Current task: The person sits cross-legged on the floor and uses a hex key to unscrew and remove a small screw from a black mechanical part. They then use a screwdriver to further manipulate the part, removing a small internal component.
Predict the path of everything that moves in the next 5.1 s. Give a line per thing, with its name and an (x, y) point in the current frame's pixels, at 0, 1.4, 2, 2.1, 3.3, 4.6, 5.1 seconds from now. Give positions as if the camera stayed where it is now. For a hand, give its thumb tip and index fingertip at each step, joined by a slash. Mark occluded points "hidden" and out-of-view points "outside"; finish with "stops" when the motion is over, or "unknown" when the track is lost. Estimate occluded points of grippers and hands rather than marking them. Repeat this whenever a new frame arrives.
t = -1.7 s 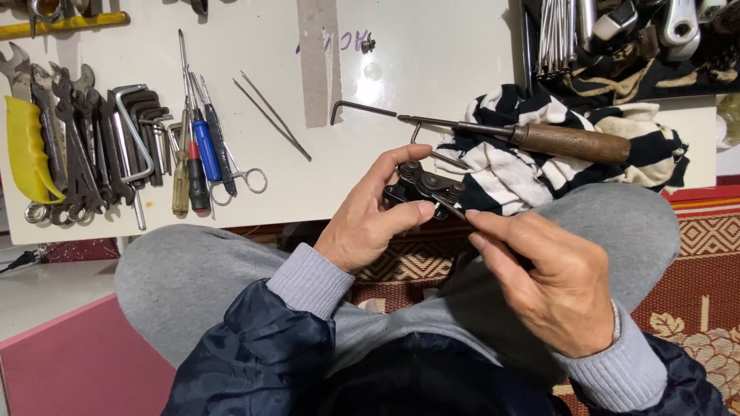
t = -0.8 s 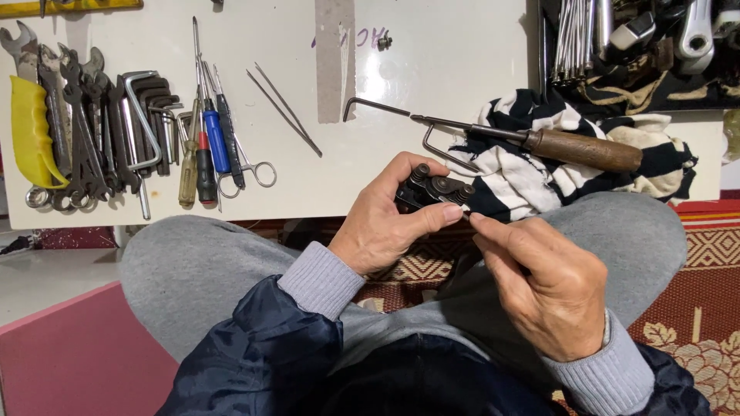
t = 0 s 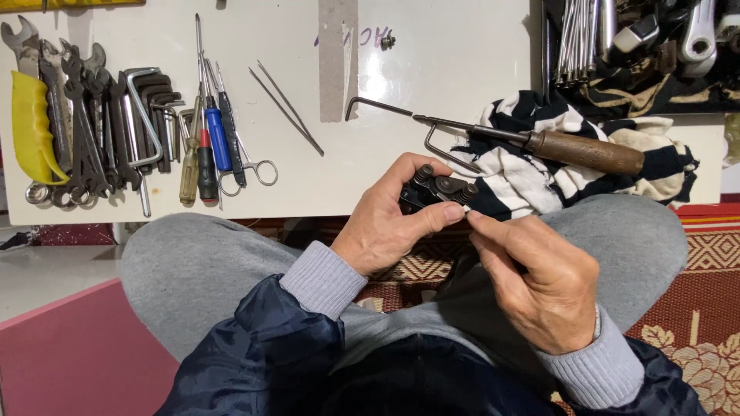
black brake caliper: (437, 192) (435, 189) (432, 186) (431, 186) (386, 162) (363, 148) (344, 139)
orange-handled screwdriver: (467, 210) hidden (459, 203) (459, 203) (457, 185) (411, 163) (411, 163)
thicker grey hex key: (446, 154) (446, 154) (446, 154) (446, 154) (446, 154) (446, 154) (429, 134)
left hand: (456, 216)/(446, 178) (452, 211)/(441, 175) (453, 208)/(442, 172) (451, 207)/(441, 171) (397, 181)/(382, 136) (377, 161)/(351, 118) (347, 147)/(327, 99)
right hand: (479, 243)/(474, 219) (474, 241)/(467, 215) (474, 238)/(468, 215) (472, 237)/(467, 213) (462, 211)/(463, 190) (443, 148)/(447, 139) (450, 138)/(453, 133)

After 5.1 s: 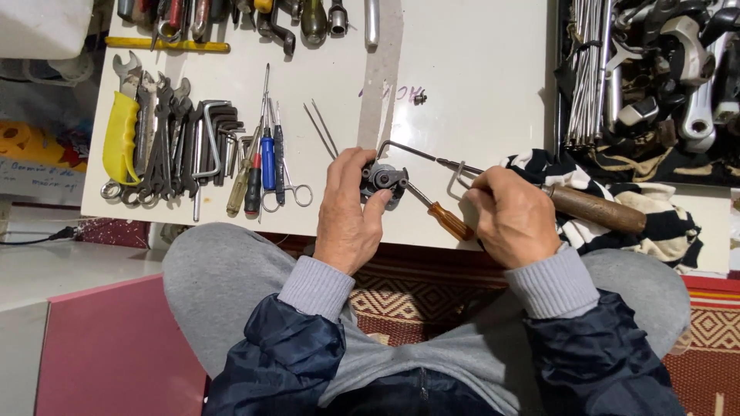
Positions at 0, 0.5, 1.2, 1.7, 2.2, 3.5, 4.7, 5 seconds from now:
thin black hex key: (408, 149) (408, 149) (408, 149) (408, 149) (396, 136) (384, 162) hidden hidden
thicker grey hex key: (456, 185) (481, 178) (441, 194) (432, 197) stops
left hand: (386, 189)/(375, 150) (395, 197)/(361, 143) (395, 201)/(368, 149) (406, 195)/(372, 151) (389, 195)/(373, 157) (385, 185)/(374, 160) (380, 192)/(379, 165) (381, 191)/(381, 166)
right hand: (470, 192)/(473, 189) (486, 180)/(484, 160) (458, 195)/(456, 182) (444, 173)/(442, 174) (417, 144)/(420, 143) (406, 152)/(396, 158) (424, 148)/(393, 157) (424, 148)/(397, 161)

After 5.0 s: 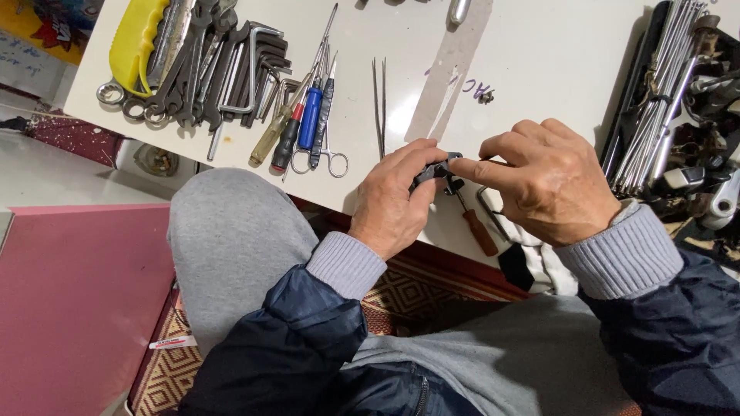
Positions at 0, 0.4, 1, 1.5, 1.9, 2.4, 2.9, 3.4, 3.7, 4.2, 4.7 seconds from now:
black brake caliper: (435, 172) (438, 175) (438, 175) (439, 174) (438, 176) (437, 172) (438, 173) (439, 179) (441, 181) (447, 196) (446, 204)
thin black hex key: hidden (471, 145) (468, 145) hidden hidden hidden hidden hidden (501, 160) hidden hidden
left hand: (433, 184)/(443, 158) (425, 190)/(441, 155) (439, 188)/(440, 163) (438, 190)/(441, 162) (439, 190)/(438, 157) (435, 189)/(437, 163) (437, 190)/(437, 162) (441, 186)/(444, 158) (447, 199)/(443, 159) (452, 210)/(452, 169) (459, 219)/(451, 171)
right hand: (495, 154)/(462, 159) (475, 152)/(453, 147) (478, 153)/(466, 155) (469, 155)/(470, 159) (470, 159)/(481, 161) (470, 166)/(484, 177) (466, 170)/(479, 179) (464, 171)/(474, 186) (511, 164)/(506, 178) (463, 207)/(476, 212) (477, 200)/(481, 211)

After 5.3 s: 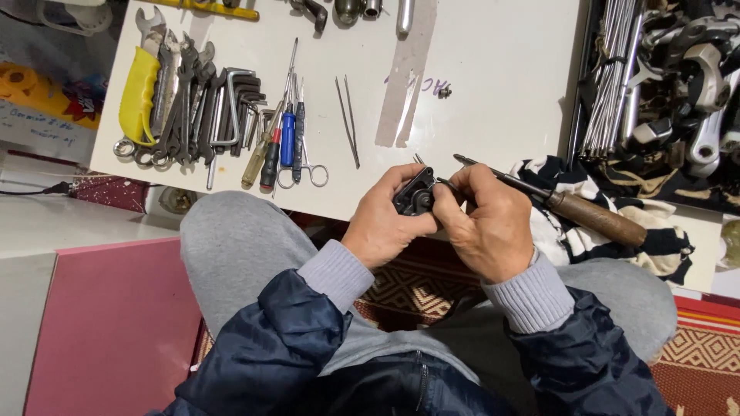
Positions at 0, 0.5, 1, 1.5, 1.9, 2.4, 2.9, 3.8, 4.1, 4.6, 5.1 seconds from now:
black brake caliper: (415, 193) (414, 149) (436, 149) (447, 165) (447, 170) (445, 173) stops
left hand: (437, 223)/(421, 171) (404, 117)/(419, 128) (425, 103)/(439, 144) (435, 128)/(452, 154) (435, 131)/(452, 158) (431, 132)/(451, 160) (439, 137)/(454, 164) (439, 137)/(454, 161) (442, 138)/(455, 164) (434, 134)/(448, 161) (436, 139)/(451, 162)
right hand: (442, 187)/(451, 196) (460, 172)/(466, 179) (421, 206)/(467, 127) (429, 195)/(470, 141) (449, 194)/(473, 153) (452, 194)/(471, 156) (460, 196)/(475, 166) (441, 206)/(470, 156) (442, 208)/(476, 153) (448, 204)/(469, 157) (454, 201)/(472, 167)

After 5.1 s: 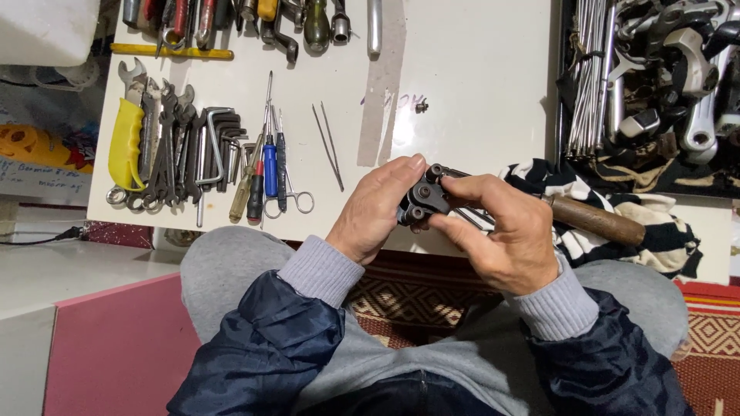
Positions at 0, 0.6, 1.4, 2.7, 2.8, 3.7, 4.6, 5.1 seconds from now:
black brake caliper: (424, 196) (422, 199) (424, 200) (405, 175) (402, 173) (398, 175) (403, 181) (411, 188)
thin black hex key: hidden hidden hidden hidden hidden (456, 195) (449, 179) (420, 191)
left hand: (411, 157)/(430, 177) (408, 160)/(422, 184) (415, 161)/(434, 184) (392, 133)/(418, 140) (393, 131)/(415, 137) (389, 132)/(412, 143) (399, 136)/(420, 149) (422, 155)/(426, 170)
right hand: (433, 219)/(446, 184) (423, 224)/(435, 183) (435, 216)/(440, 191) (452, 204)/(457, 200) (451, 204)/(455, 201) (459, 198)/(462, 197) (457, 183)/(446, 179) (434, 192)/(424, 190)

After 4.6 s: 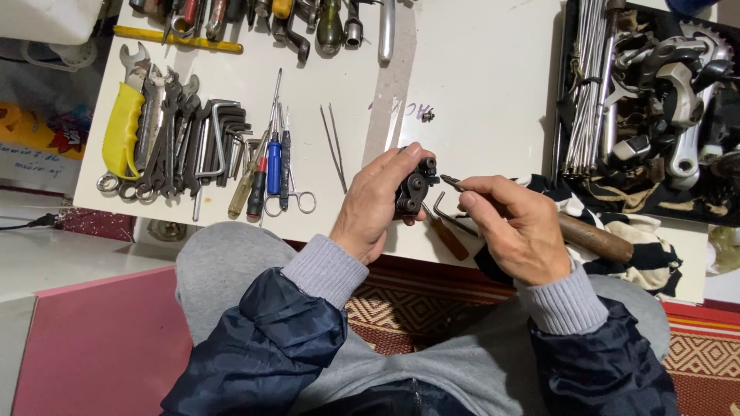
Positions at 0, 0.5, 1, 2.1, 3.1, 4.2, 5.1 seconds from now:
black brake caliper: (414, 190) (421, 196) (419, 198) (423, 196) (417, 192) (395, 174) (407, 165)
thin black hex key: (462, 191) (438, 201) (438, 202) (438, 208) (431, 206) (473, 165) (476, 203)
left hand: (415, 144)/(432, 159) (436, 164)/(436, 180) (432, 167)/(433, 184) (427, 166)/(428, 189) (417, 165)/(423, 188) (390, 139)/(400, 158) (382, 132)/(403, 131)
right hand: (466, 195)/(456, 190) (447, 202)/(437, 200) (453, 204)/(445, 202) (448, 210)/(442, 211) (439, 209)/(431, 209) (479, 168)/(472, 166) (408, 207)/(423, 158)

